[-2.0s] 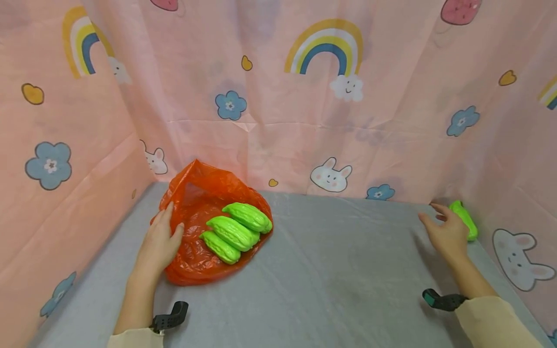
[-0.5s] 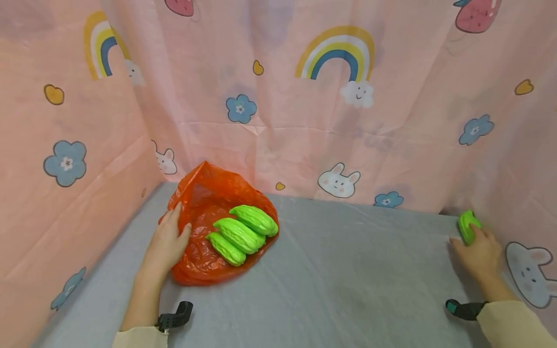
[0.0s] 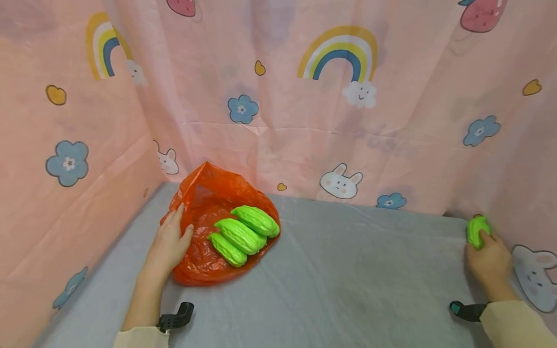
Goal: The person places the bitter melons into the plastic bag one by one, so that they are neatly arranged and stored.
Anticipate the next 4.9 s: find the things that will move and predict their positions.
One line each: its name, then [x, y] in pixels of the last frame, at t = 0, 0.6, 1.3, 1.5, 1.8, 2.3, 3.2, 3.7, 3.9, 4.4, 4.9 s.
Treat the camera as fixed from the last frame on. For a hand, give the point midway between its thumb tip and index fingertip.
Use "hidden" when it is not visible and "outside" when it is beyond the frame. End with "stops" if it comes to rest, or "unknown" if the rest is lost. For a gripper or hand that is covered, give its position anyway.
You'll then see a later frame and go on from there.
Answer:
green bitter melon: [480, 235] [459, 226] [423, 212] [408, 207] [387, 204] [362, 196] [329, 222] [328, 227] [329, 228] [327, 226] [324, 222]
right hand: [483, 235] [466, 226] [432, 215] [418, 209] [397, 207] [373, 200] [340, 225] [337, 230] [339, 230] [331, 223] [324, 219]

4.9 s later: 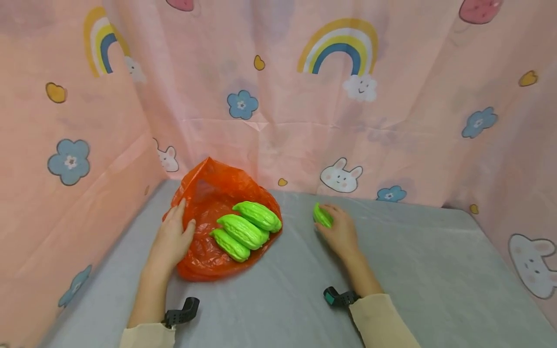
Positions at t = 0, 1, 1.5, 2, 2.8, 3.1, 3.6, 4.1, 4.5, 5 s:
green bitter melon: [326, 217] [328, 218] [332, 217] [333, 213] [328, 207] [322, 203] [298, 197] [268, 198] [255, 203] [247, 208]
right hand: [325, 214] [331, 211] [334, 212] [337, 207] [333, 202] [325, 197] [300, 191] [271, 195] [259, 200] [249, 204]

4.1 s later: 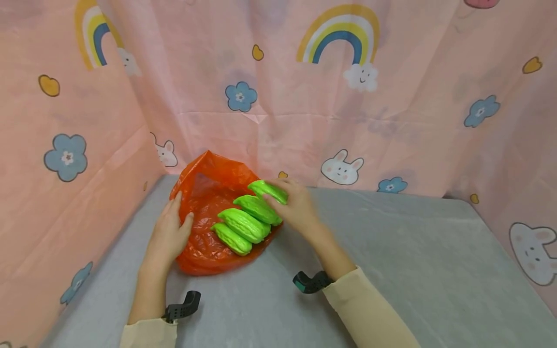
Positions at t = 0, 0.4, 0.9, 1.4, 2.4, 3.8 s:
green bitter melon: [269, 192] [256, 197] [248, 203] [247, 204] [245, 204] [248, 209]
right hand: [272, 188] [260, 194] [250, 199] [249, 201] [248, 198] [309, 213]

